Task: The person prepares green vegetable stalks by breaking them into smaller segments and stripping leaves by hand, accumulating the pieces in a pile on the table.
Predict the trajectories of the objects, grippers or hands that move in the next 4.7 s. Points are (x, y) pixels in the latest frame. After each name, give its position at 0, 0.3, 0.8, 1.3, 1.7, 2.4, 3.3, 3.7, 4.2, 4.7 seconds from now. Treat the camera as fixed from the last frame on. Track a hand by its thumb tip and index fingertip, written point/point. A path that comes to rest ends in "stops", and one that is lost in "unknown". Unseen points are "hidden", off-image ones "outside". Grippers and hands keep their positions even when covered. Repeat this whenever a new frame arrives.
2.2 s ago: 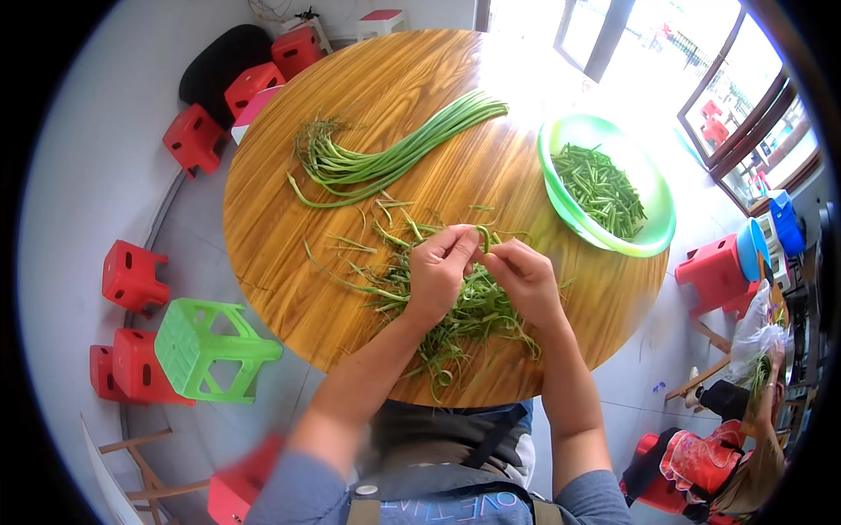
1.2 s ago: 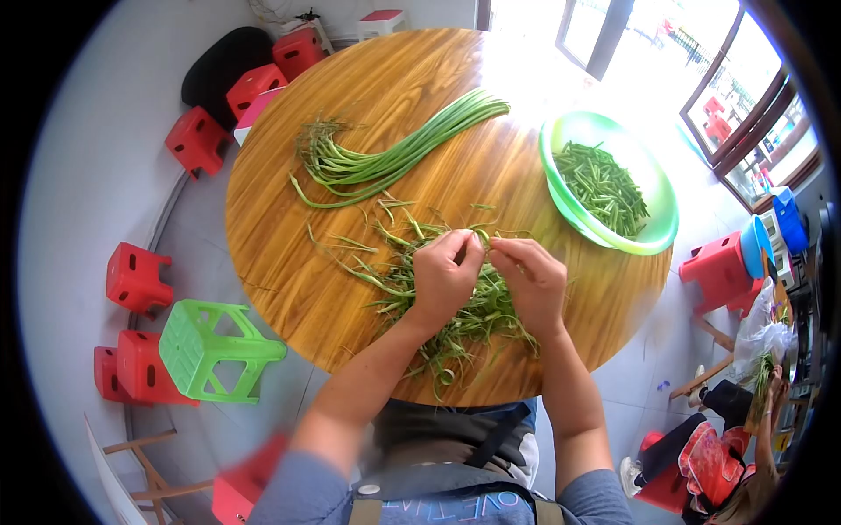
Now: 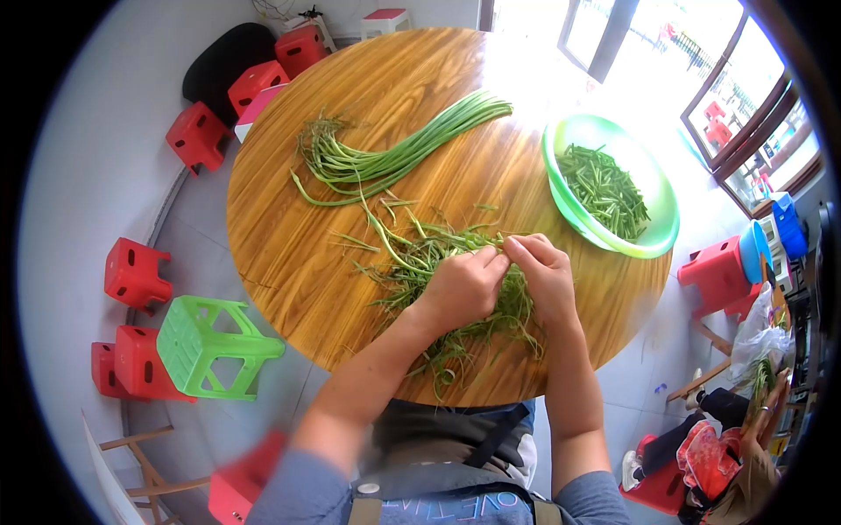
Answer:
green vegetable stalk: (453, 262) (447, 266) (456, 264) (483, 245) (458, 233) (471, 236) (484, 262) (498, 252) (497, 243) (516, 255)
left hand: (501, 272)/(505, 260) (505, 256)/(507, 245) (497, 252)/(500, 240) (489, 239)/(499, 240) (442, 204)/(459, 197) (468, 218)/(486, 232) (497, 260)/(507, 271) (495, 252)/(505, 262) (499, 243)/(512, 243) (514, 263)/(521, 265)
right hand: (513, 243)/(506, 238) (598, 221)/(587, 217) (593, 224)/(596, 209) (506, 255)/(504, 245) (544, 322)/(542, 318) (542, 228)/(545, 218) (501, 264)/(496, 250) (513, 256)/(515, 246) (566, 232)/(564, 223) (520, 250)/(523, 240)

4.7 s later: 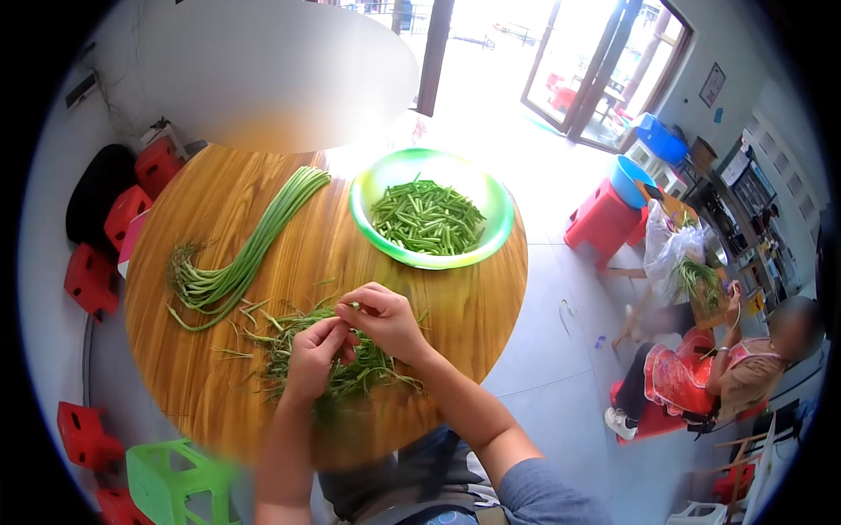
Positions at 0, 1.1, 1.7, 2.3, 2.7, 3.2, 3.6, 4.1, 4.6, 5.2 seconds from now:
green vegetable stalk: (344, 318) (291, 343) (291, 323) (333, 313) (350, 319) (341, 325) (345, 321) (345, 314) (329, 314) (332, 310)
left hand: (344, 325)/(355, 324) (263, 306)/(270, 296) (279, 307)/(294, 304) (336, 320)/(351, 323) (347, 332)/(355, 328) (355, 339)/(355, 329) (346, 330)/(343, 322) (340, 322)/(345, 319) (341, 325)/(346, 320) (331, 322)/(337, 314)
right hand: (345, 313)/(345, 304) (380, 385)/(380, 380) (331, 339)/(325, 325) (341, 304)/(336, 297) (351, 294)/(349, 292) (339, 313)/(332, 315) (342, 310)/(341, 310) (356, 290)/(356, 275) (342, 323)/(332, 306) (342, 321)/(332, 305)

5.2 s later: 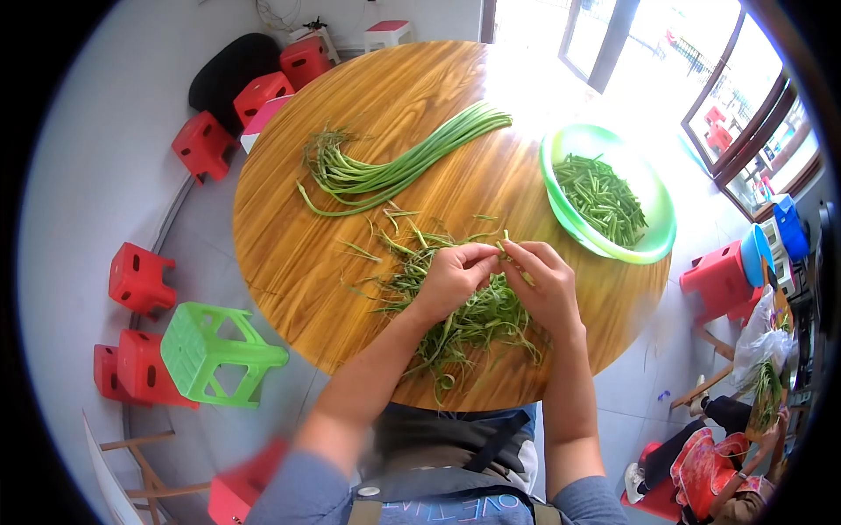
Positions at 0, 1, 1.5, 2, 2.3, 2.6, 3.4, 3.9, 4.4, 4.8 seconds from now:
green vegetable stalk: (502, 249) (496, 249) (495, 246) (493, 247) (498, 248) (499, 246) (503, 252) (503, 248) (500, 249) (458, 238)
left hand: (496, 260)/(502, 255) (493, 264)/(498, 257) (492, 260)/(497, 253) (494, 262)/(499, 256) (495, 262)/(500, 255) (489, 255)/(496, 248) (506, 262)/(510, 266) (497, 256)/(499, 249) (490, 247)/(497, 234) (448, 218)/(457, 220)
right hand: (510, 264)/(509, 244) (505, 265)/(505, 250) (509, 262)/(505, 244) (508, 262)/(506, 246) (514, 258)/(510, 246) (547, 244)/(543, 232) (516, 251)/(513, 246) (512, 247)/(514, 257) (505, 252)/(502, 260) (540, 244)/(536, 247)

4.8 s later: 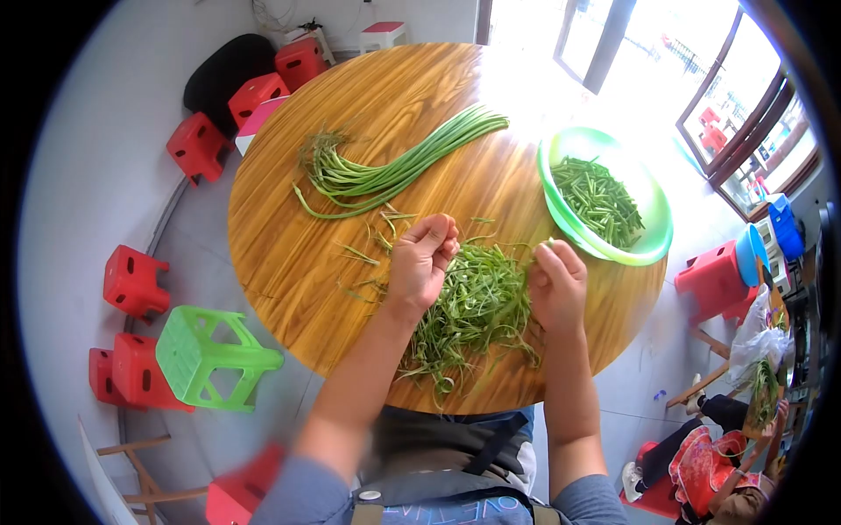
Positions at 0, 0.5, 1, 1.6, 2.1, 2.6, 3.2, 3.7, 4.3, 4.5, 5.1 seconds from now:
green vegetable stalk: (457, 241) (499, 253) (472, 258) (455, 256) (470, 226) (496, 254) (482, 229) (508, 259) (494, 266) (494, 255) (491, 239)
left hand: (447, 221)/(456, 223) (500, 253)/(496, 275) (452, 230)/(449, 249) (436, 218)/(429, 242) (444, 215)/(454, 225) (494, 267)/(490, 267) (470, 237)/(488, 242) (501, 266)/(510, 276) (494, 266)/(501, 282) (487, 257)/(497, 271) (482, 243)/(502, 251)
right hand: (540, 247)/(536, 250) (519, 254)/(512, 257) (536, 307)/(535, 313) (493, 268)/(507, 275) (482, 273)/(480, 265) (544, 246)/(526, 244) (497, 266)/(484, 269) (535, 240)/(520, 238) (504, 263)/(501, 254) (509, 262)/(506, 250) (529, 251)/(531, 245)

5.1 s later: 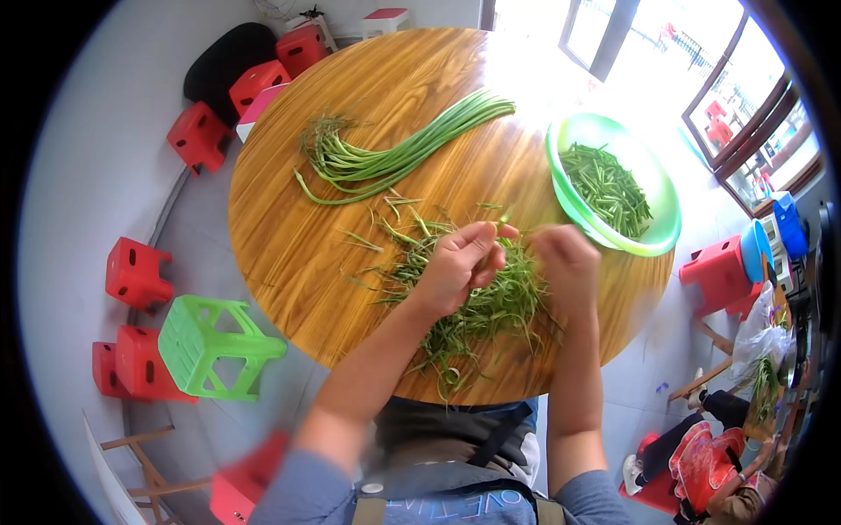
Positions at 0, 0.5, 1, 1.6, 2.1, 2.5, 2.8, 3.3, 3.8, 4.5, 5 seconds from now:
green vegetable stalk: (499, 226) (522, 257) (469, 236) (493, 242) (521, 258) (519, 252) (499, 244) (500, 224) (500, 234) (525, 253) (516, 243)
left hand: (489, 229)/(510, 237) (515, 259)/(523, 275) (456, 210)/(473, 210) (480, 221)/(498, 236) (511, 253)/(525, 269) (509, 259)/(515, 274) (494, 248)/(500, 264) (491, 235)/(501, 239) (496, 240)/(493, 233) (523, 267)/(519, 250) (507, 252)/(509, 249)
right hand: (538, 238)/(540, 232) (537, 235)/(532, 232) (498, 299)/(494, 291) (516, 251)/(508, 257) (540, 232)/(530, 233) (535, 236)/(531, 236) (508, 253)/(511, 244) (534, 234)/(538, 225) (511, 247)/(511, 224) (585, 230)/(569, 202) (539, 248)/(530, 224)

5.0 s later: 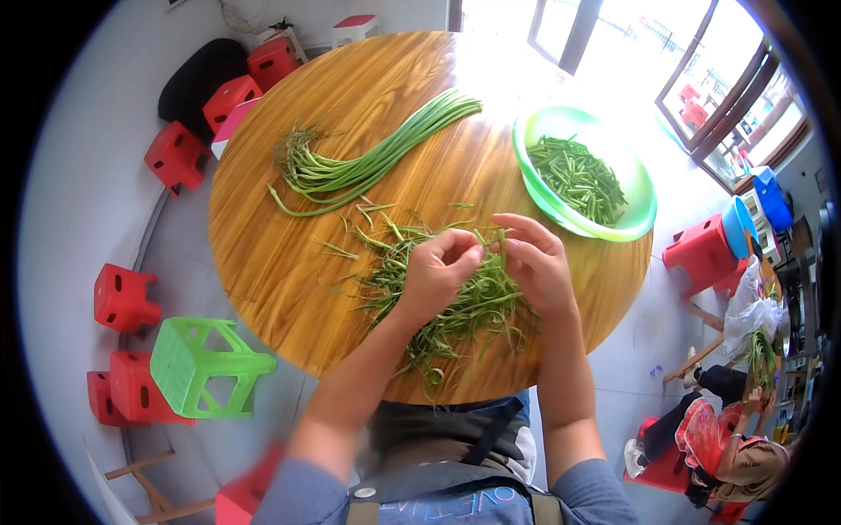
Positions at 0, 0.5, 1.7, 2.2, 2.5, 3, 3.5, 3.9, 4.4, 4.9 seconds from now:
green vegetable stalk: (486, 239) (574, 200) hidden hidden hidden hidden hidden hidden hidden hidden
green vegetable stalk: hidden hidden (382, 167) (388, 130) (430, 243) (405, 256) (404, 287) (389, 289) (395, 290) (383, 309)
left hand: (478, 248)/(480, 245) (476, 238)/(469, 244) (401, 172)/(388, 170) (399, 125)/(389, 128) (420, 258)/(415, 250) (378, 266)/(378, 256) (503, 236)/(505, 206) (492, 233)/(488, 226) (504, 243)/(505, 235) (506, 239)/(507, 245)
right hand: (509, 242)/(498, 219) (575, 205)/(583, 190) (515, 218)/(515, 219) (519, 215)/(509, 215) (528, 231)/(514, 202) (570, 211)/(559, 201) (534, 228)/(529, 210) (516, 234)/(517, 227) (528, 226)/(522, 250) (518, 229)/(516, 236)

